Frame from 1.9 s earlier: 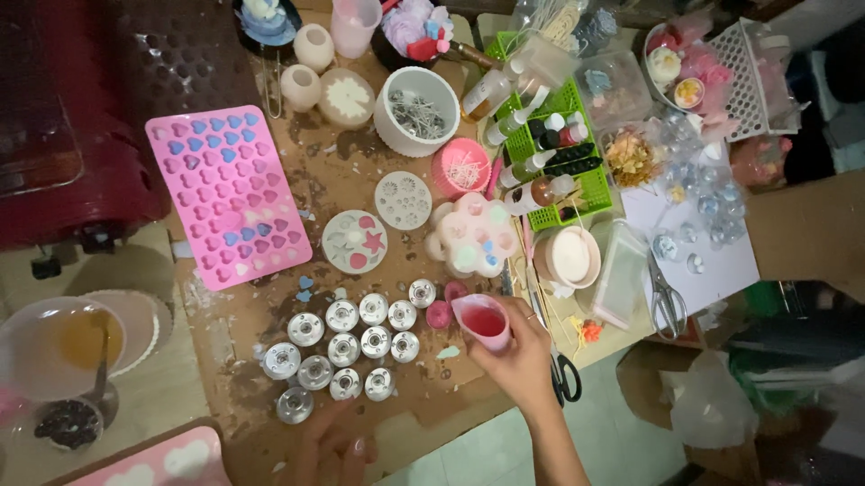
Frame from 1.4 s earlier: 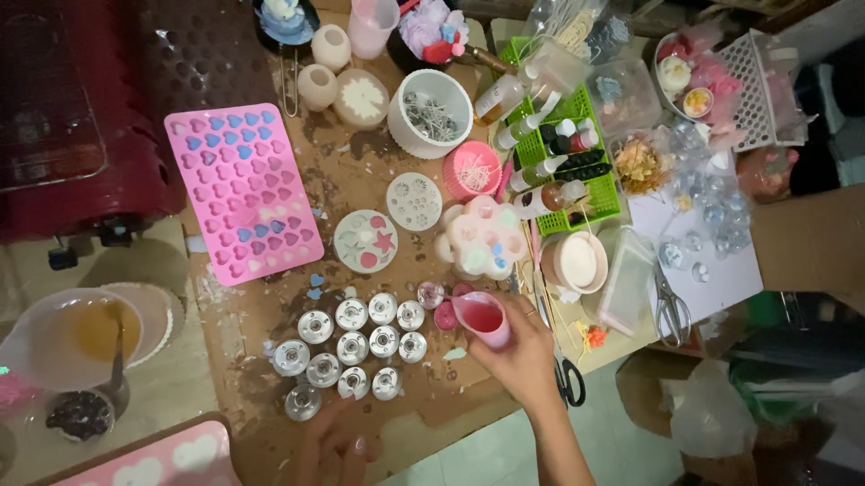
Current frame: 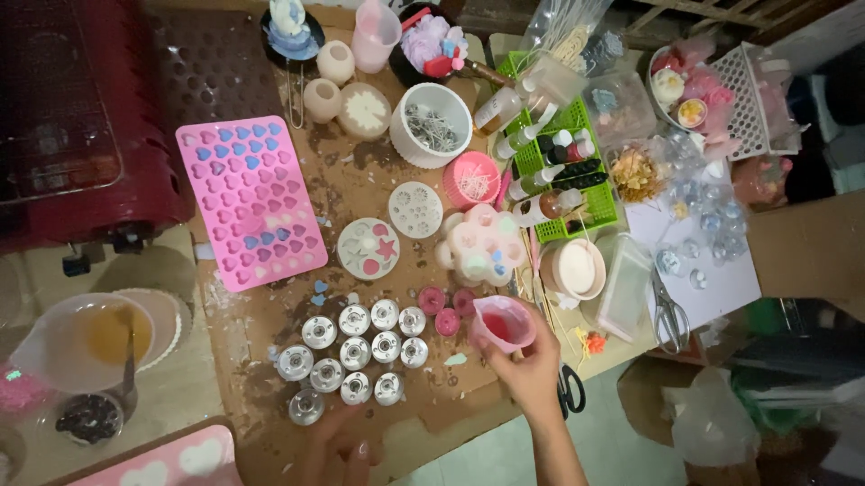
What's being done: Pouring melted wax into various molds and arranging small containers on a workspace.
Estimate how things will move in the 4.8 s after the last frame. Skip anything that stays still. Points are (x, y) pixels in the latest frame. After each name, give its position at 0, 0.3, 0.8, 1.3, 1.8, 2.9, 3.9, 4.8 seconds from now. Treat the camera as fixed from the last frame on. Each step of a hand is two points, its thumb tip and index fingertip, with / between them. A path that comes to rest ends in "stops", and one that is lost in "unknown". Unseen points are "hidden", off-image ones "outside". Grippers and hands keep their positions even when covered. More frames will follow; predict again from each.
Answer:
small pink pouring cup: (501, 324) (493, 323) (483, 320) (495, 323) (538, 352) (531, 366) (502, 315) (499, 335)
pink silicone mold with small hearts: (253, 203) (253, 203) (253, 203) (253, 203) (253, 203) (253, 203) (259, 198) (304, 193)
left hand: (361, 453)/(352, 413) (363, 453)/(353, 412) (360, 454)/(352, 415) (359, 452)/(351, 416) (340, 454)/(340, 412) (365, 451)/(345, 442) (244, 223)/(196, 189) (281, 166)/(309, 145)
right hand: (482, 344)/(503, 302) (480, 342)/(499, 299) (474, 342)/(485, 297) (478, 345)/(500, 303) (518, 371)/(549, 323) (510, 382)/(554, 345) (484, 337)/(523, 296) (482, 356)/(515, 314)

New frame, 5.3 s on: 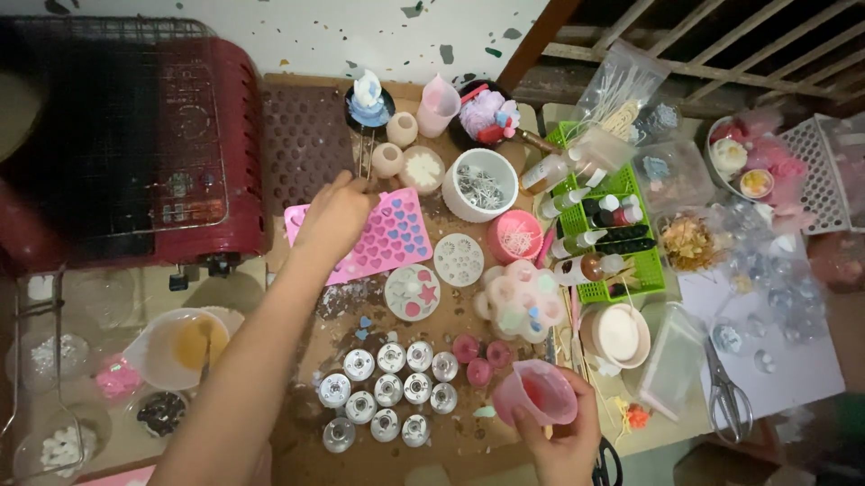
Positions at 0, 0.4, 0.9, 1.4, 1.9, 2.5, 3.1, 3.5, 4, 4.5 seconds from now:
small pink pouring cup: (535, 396) (521, 354) (445, 255) (456, 243) (468, 243) (475, 243) (483, 254) (476, 253) (446, 242) (425, 244)
left hand: (367, 211)/(371, 207) (317, 209)/(310, 165) (187, 371)/(105, 336) (354, 257)/(357, 222) (354, 233)/(350, 211) (381, 276)/(382, 280) (392, 313)/(396, 296) (390, 310)/(396, 296) (381, 292)/(377, 295) (372, 294)/(369, 297)
right hand: (517, 416)/(551, 375) (503, 374)/(531, 327) (432, 281)/(443, 232) (439, 256)/(463, 219) (448, 259)/(472, 219) (458, 260)/(482, 220) (465, 271)/(488, 230) (459, 272)/(482, 230) (428, 262)/(445, 220) (418, 267)/(420, 224)

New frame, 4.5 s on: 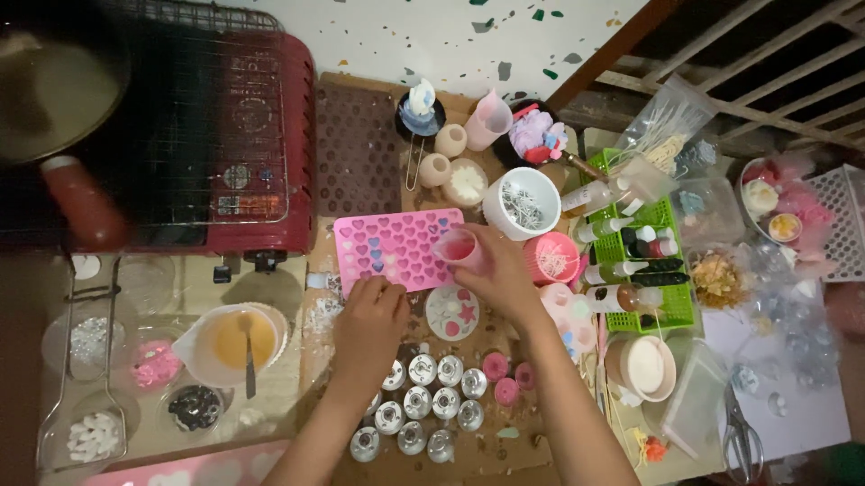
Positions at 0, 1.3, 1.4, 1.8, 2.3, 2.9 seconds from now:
left hand: (406, 296)/(402, 298) (394, 309)/(392, 300) stops

